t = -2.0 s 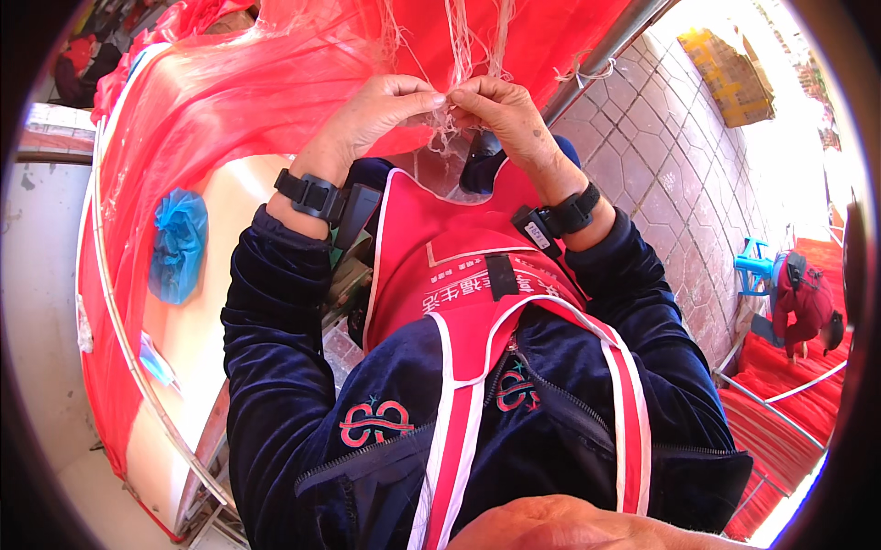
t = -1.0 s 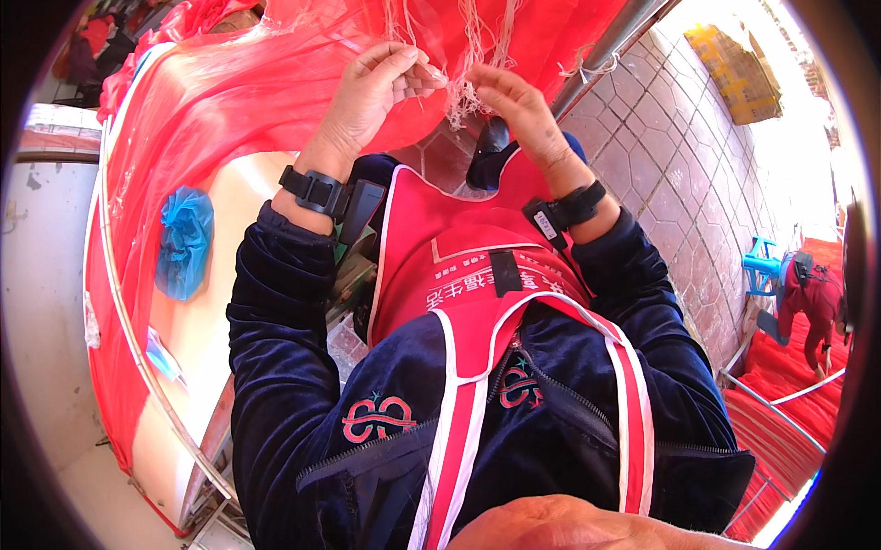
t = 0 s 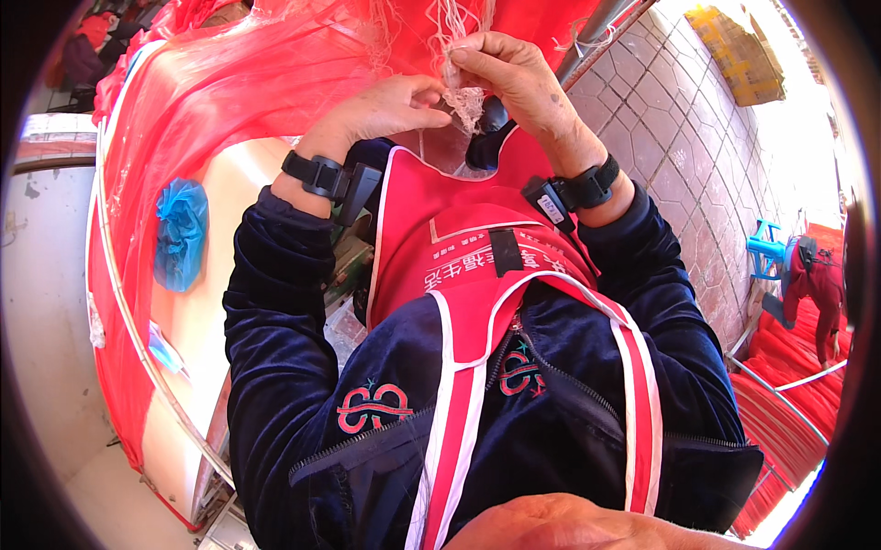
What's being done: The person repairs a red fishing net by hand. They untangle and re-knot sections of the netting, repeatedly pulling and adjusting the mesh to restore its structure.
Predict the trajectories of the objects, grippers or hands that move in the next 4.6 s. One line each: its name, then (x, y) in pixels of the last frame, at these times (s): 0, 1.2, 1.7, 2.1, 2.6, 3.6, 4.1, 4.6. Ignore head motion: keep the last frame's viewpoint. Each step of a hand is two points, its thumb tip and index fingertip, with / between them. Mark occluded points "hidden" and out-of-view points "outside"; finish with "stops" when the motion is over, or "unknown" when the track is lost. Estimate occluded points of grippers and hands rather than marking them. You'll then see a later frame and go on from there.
tangled bunch of pale net strings: (464, 94) (440, 71) (451, 78) (450, 69) (458, 63) (452, 76) (450, 74) (454, 68)
left hand: (446, 113)/(443, 95) (383, 17)/(429, 12) (404, 29)/(446, 26) (410, 41)/(435, 35) (403, 42)/(420, 39) (419, 59)/(430, 49) (426, 62)/(436, 53) (421, 45)/(434, 55)
right hand: (461, 53)/(448, 56) (496, 89)/(485, 87) (456, 64)/(451, 65) (478, 50)/(460, 50) (488, 50)/(478, 46) (489, 58)/(479, 37) (483, 62)/(473, 43) (485, 27)/(456, 16)

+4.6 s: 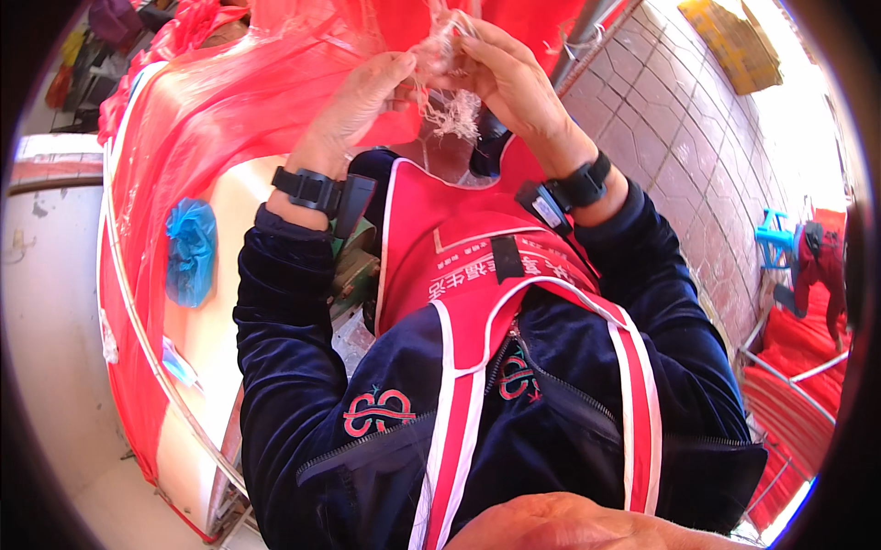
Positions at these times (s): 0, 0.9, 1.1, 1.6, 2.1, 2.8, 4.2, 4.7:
tangled bunch of pale net strings: (446, 80) (435, 100) (433, 96) (424, 94) (422, 92) (435, 112) (425, 88) (433, 94)
left hand: (412, 60)/(427, 68) (394, 43)/(438, 48) (388, 37)/(433, 40) (365, 29)/(416, 28) (357, 28)/(407, 22) (355, 30)/(404, 24) (358, 26)/(414, 29) (355, 22)/(415, 23)
right hand: (473, 37)/(444, 28) (502, 75)/(484, 83) (480, 99)/(461, 122) (461, 92)/(446, 96) (435, 120)/(425, 108) (457, 110)/(442, 119) (484, 84)/(459, 100) (451, 103)/(438, 114)

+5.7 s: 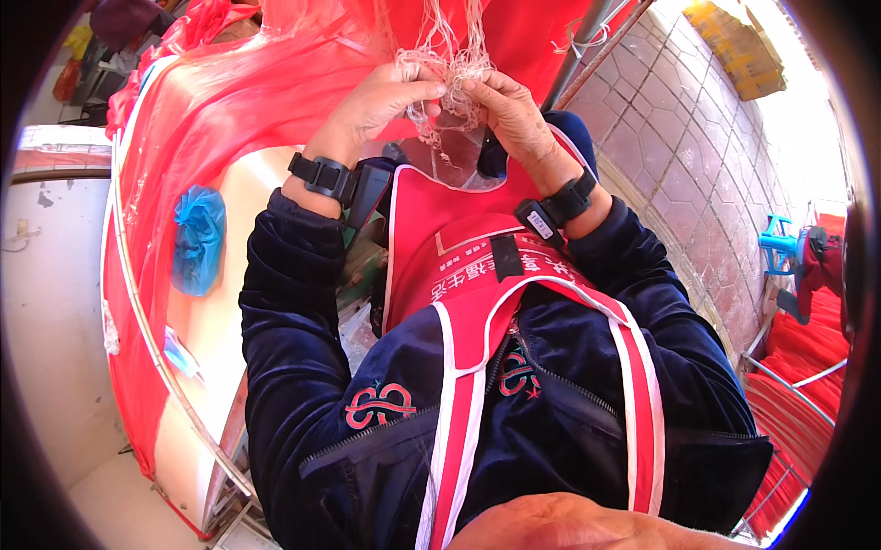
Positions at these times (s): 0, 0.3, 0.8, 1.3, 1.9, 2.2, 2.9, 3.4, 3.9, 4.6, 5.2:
tangled bunch of pale net strings: (453, 85) (453, 75) (459, 58) (448, 57) (459, 55) (464, 55) (457, 68) (462, 75) (457, 86) (470, 93) (439, 92)
left hand: (439, 84)/(442, 84) (415, 52)/(423, 51) (396, 33)/(405, 34) (382, 32)/(386, 30) (387, 34)/(395, 34) (368, 31)/(376, 28) (347, 28)/(360, 24) (354, 26)/(375, 16) (380, 35)/(391, 23) (416, 59)/(424, 60) (428, 66)/(432, 59)
right hand: (470, 83)/(459, 82) (496, 78)/(489, 80) (524, 64)/(509, 62) (512, 60)/(495, 54) (540, 54)/(524, 48) (540, 51)/(527, 43) (536, 59)/(517, 57) (522, 77)/(514, 73) (503, 106)/(499, 97) (526, 113)/(522, 106) (475, 103)/(460, 103)

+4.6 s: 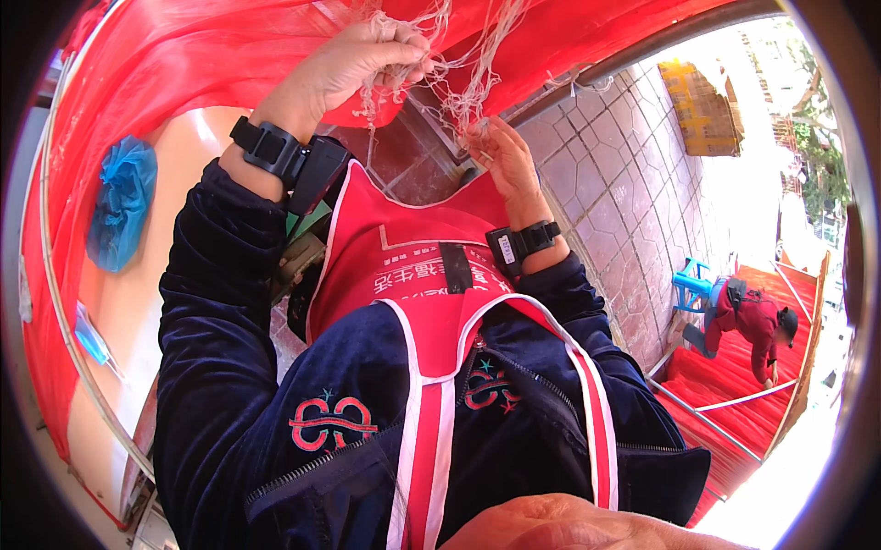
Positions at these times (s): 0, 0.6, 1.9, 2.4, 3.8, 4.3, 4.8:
tangled bunch of pale net strings: (452, 96) (427, 89) (435, 89) (430, 83) (459, 66) (441, 72) (454, 85)
left hand: (421, 49)/(427, 53) (429, 60)/(433, 54) (448, 71)/(439, 74) (427, 35)/(436, 51) (439, 48)/(431, 62) (432, 47)/(439, 50) (446, 65)/(452, 63)
right hand: (495, 129)/(489, 119) (459, 111)/(440, 105) (487, 78)/(469, 74) (485, 76)/(472, 73) (517, 57)/(498, 52) (498, 75)/(481, 71) (510, 69)/(492, 64)

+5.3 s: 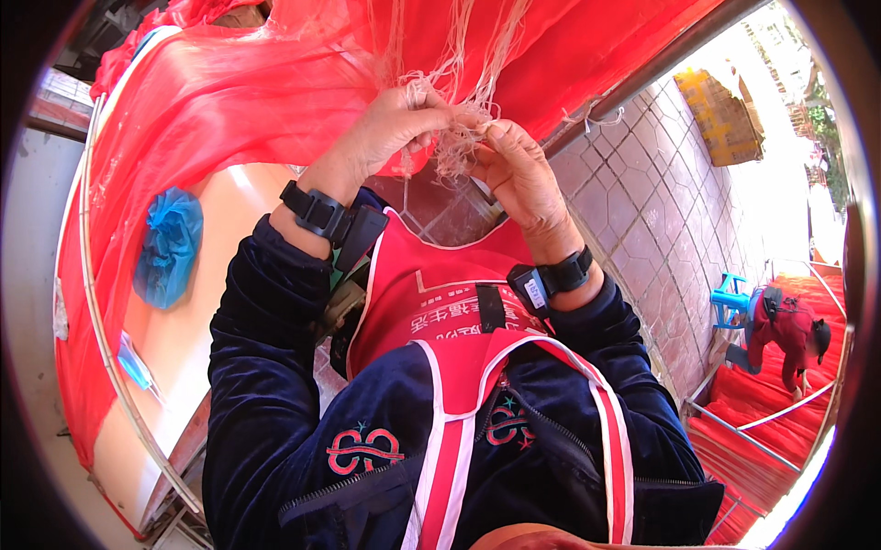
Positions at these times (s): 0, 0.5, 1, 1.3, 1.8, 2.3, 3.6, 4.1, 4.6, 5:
tangled bunch of pale net strings: (460, 135) (485, 136) (482, 123) (487, 127) (477, 141) (490, 150) (459, 155) (460, 148) (457, 144) (452, 146)
left hand: (454, 117)/(447, 121) (448, 119)/(445, 122) (407, 74)/(415, 76) (419, 77)/(428, 80) (415, 65)/(441, 82) (416, 70)/(445, 84) (472, 141)/(475, 96) (466, 131)/(472, 77) (456, 117)/(460, 70) (458, 114)/(464, 70)
right hand: (505, 130)/(490, 129) (550, 119)/(528, 110) (573, 131)/(549, 117) (583, 132)/(558, 112) (548, 145)/(520, 126) (531, 166)/(519, 159) (492, 138)/(480, 140) (490, 130)/(476, 133) stops

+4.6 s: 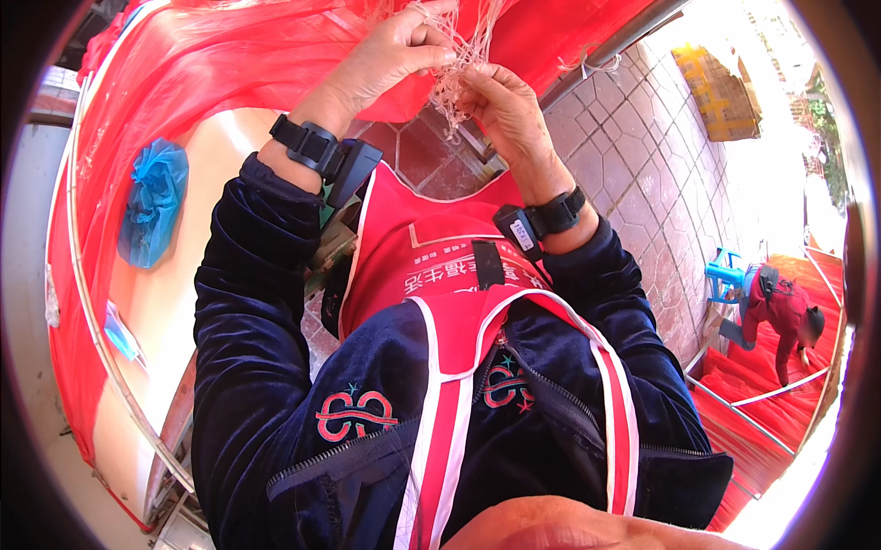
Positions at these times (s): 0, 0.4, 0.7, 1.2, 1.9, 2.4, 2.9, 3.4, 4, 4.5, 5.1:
tangled bunch of pale net strings: (453, 82) (447, 83) (447, 88) (443, 83) (451, 94) (459, 92) (476, 88) (470, 85) (465, 93) (464, 64) (487, 16)
left hand: (452, 53)/(455, 11) (454, 50)/(460, 11) (457, 51)/(468, 13) (447, 40)/(455, 8) (459, 70)/(473, 23) (470, 75)/(493, 32) (462, 80)/(488, 43) (455, 119)/(456, 119) (439, 151)/(433, 154) (443, 137)/(436, 138) (438, 43)/(436, 52)
right hand: (475, 72)/(469, 74) (481, 70)/(469, 72) (473, 72)/(464, 74) (462, 71)/(450, 70) (472, 67)/(460, 72) (488, 70)/(473, 70) (508, 70)/(498, 68) (464, 130)/(460, 128) (481, 146)/(477, 129) (499, 93)/(499, 69) (436, 48)/(424, 35)

